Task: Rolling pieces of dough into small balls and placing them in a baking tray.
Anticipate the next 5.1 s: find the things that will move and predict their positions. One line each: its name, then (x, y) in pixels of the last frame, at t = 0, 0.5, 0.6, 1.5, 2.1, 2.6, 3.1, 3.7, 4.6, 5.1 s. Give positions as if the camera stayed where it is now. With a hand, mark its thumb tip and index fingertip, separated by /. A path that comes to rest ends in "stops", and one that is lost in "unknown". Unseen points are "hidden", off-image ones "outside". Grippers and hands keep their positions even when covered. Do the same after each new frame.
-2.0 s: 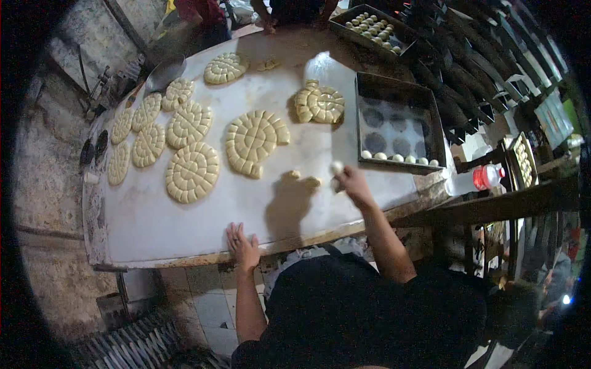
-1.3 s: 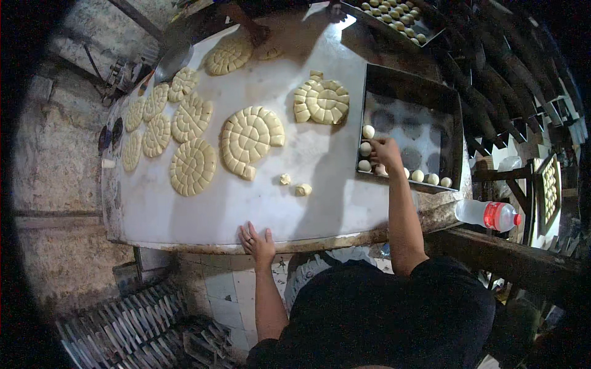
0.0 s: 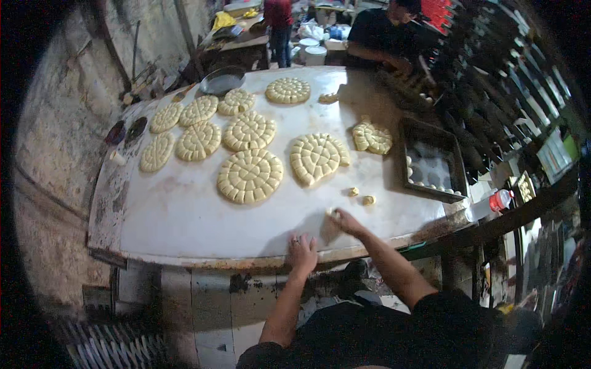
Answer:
small dough scrap: (353, 192) (353, 192) (353, 192) (353, 192) (353, 192) (353, 192) (353, 192) (380, 201) (423, 216) (408, 210)
left hand: (315, 241)/(304, 231) (310, 217)/(308, 223) (316, 227)/(311, 229) (342, 225)/(339, 226) (338, 237)/(335, 232) (312, 227)/(309, 226) (319, 246)/(318, 242) (296, 225)/(294, 230) (358, 221)/(351, 220) (389, 211)/(389, 216)
right hand: (327, 217)/(329, 215) (380, 242)/(378, 241) (395, 239)/(398, 233) (381, 239)/(373, 230) (392, 243)/(386, 235) (392, 235)/(388, 226) (380, 218)/(383, 213) (351, 202)/(352, 193) (427, 221)/(422, 224) (409, 210)/(408, 205)

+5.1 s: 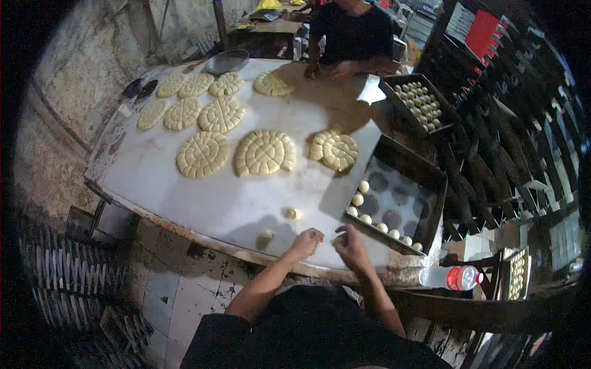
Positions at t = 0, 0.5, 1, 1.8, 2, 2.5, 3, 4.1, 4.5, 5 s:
small dough scrap: (339, 242) (262, 266) (252, 177) stops
round dough ball: hidden hidden hidden hidden hidden hidden hidden (316, 222) (373, 198) (373, 195)
round dough ball: hidden hidden hidden hidden hidden hidden hidden (308, 235) (336, 222) (369, 206)
left hand: (322, 234)/(322, 239) (264, 221)/(263, 230) (209, 208)/(205, 220) (280, 234)/(276, 229) (262, 232)/(260, 230) (258, 224)/(256, 223) (263, 221)/(262, 219) (238, 226)/(235, 206) (331, 204)/(336, 189) (363, 231)/(367, 214)
right hand: (335, 242)/(338, 236) (257, 252)/(258, 254) (271, 235)/(282, 232) (307, 247)/(312, 241) (317, 264)/(318, 253) (328, 249)/(330, 241) (337, 243)/(342, 240) (310, 226)/(313, 227) (366, 203)/(375, 209) (376, 196)/(378, 197)

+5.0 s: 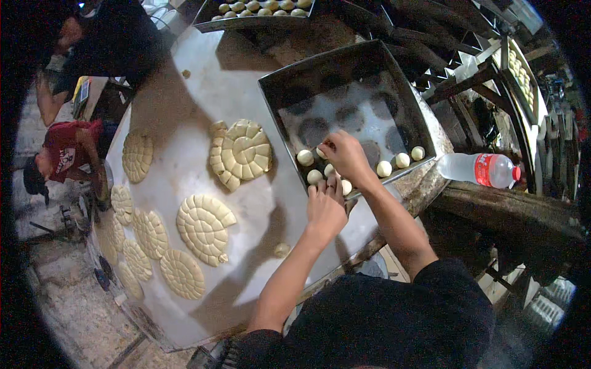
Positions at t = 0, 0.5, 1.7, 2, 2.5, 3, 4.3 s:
left hand: (350, 198)/(337, 175) (279, 261)/(270, 251) (247, 196)/(246, 198) (249, 270)/(253, 264) (255, 305)/(259, 301) (267, 270)/(259, 272) (265, 276)/(260, 275)
right hand: (326, 148)/(329, 144) (338, 192)/(342, 190) (319, 250)/(314, 233) (305, 250)/(302, 234) (259, 313)/(264, 303) (336, 238)/(337, 231) (337, 230)/(326, 225)

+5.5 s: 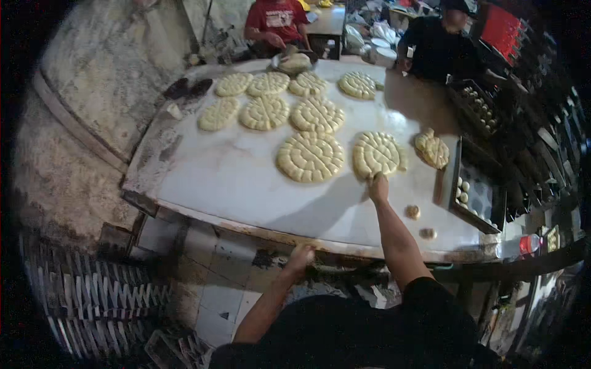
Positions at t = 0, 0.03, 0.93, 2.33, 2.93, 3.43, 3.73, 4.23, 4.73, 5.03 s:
small dough scrap: (373, 179) (371, 179) hidden (421, 181) stops
left hand: (320, 247)/(320, 244) (307, 248)/(308, 246) (334, 213)/(334, 229) (383, 231)/(380, 227) (370, 215)/(366, 215) (371, 226)/(369, 217) (366, 222)/(363, 219) (450, 202)/(448, 199) (450, 215)/(448, 216) (386, 222)/(384, 222)
right hand: (365, 177)/(371, 173) (361, 179)/(367, 175) (333, 233)/(338, 234) (413, 245)/(412, 237) (425, 229)/(428, 226) (412, 234)/(416, 226) (370, 230)/(373, 220) (467, 200)/(471, 202) (468, 200)/(472, 197) (457, 214)/(462, 207)

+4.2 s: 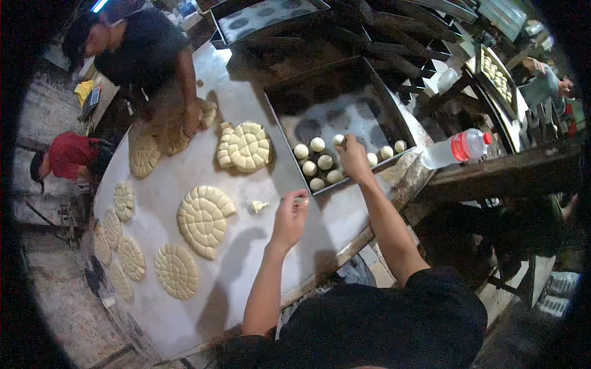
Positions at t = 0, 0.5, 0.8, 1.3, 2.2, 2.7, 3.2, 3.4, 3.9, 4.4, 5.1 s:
left hand: (305, 203)/(303, 196) (317, 219)/(317, 215) (264, 278)/(264, 274) (262, 249)/(264, 248) (246, 267)/(249, 264) (241, 301)/(246, 297) (256, 292)/(252, 291) (264, 254)/(259, 253) (271, 261)/(266, 258) (277, 260)/(274, 259) (254, 263)/(253, 262)
right hand: (336, 150)/(345, 143) (340, 145)/(343, 135) (330, 196)/(329, 186) (300, 214)/(299, 199) (240, 238)/(242, 231) (244, 301)/(252, 297) (341, 247)/(346, 246) (321, 219)/(323, 214) (320, 233)/(314, 223) (325, 248)/(317, 240) (325, 216)/(326, 212)

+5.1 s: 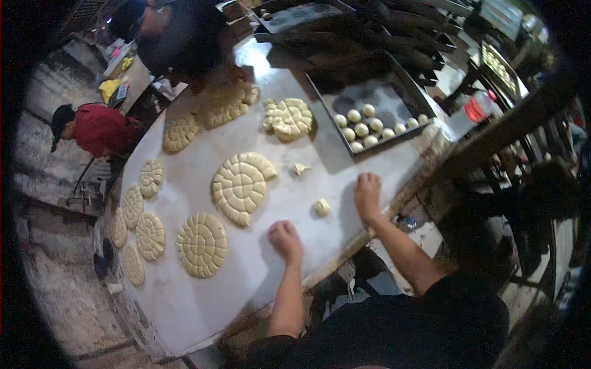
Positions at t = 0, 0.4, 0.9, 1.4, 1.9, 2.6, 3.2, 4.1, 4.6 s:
torn dough chunk: (270, 114) (270, 114) (270, 114) (270, 114) (270, 114) (270, 114) (258, 121) (283, 273) (257, 276)
left hand: (289, 237)/(287, 237) (302, 251)/(288, 240) (281, 252)/(280, 246) (308, 186)/(295, 177) (284, 222)/(276, 216) (286, 269)/(282, 263) (269, 110)/(260, 107) (271, 271)/(273, 266) (247, 273)/(240, 269)
right hand: (361, 187)/(362, 183) (357, 212)/(354, 205) (307, 251)/(305, 244) (384, 111)/(390, 109) (390, 109)/(387, 106) (363, 224)/(360, 209) (350, 218)/(341, 196) (290, 275)/(285, 259) (321, 292)/(317, 287)

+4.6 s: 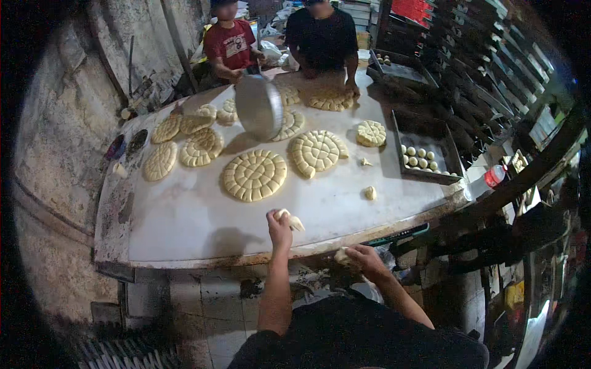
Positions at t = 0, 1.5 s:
torn dough chunk: (291, 221) (288, 210)
left hand: (288, 212)/(279, 208) (355, 212)/(348, 212)
right hand: (348, 250)/(342, 250) (381, 223)/(378, 214)

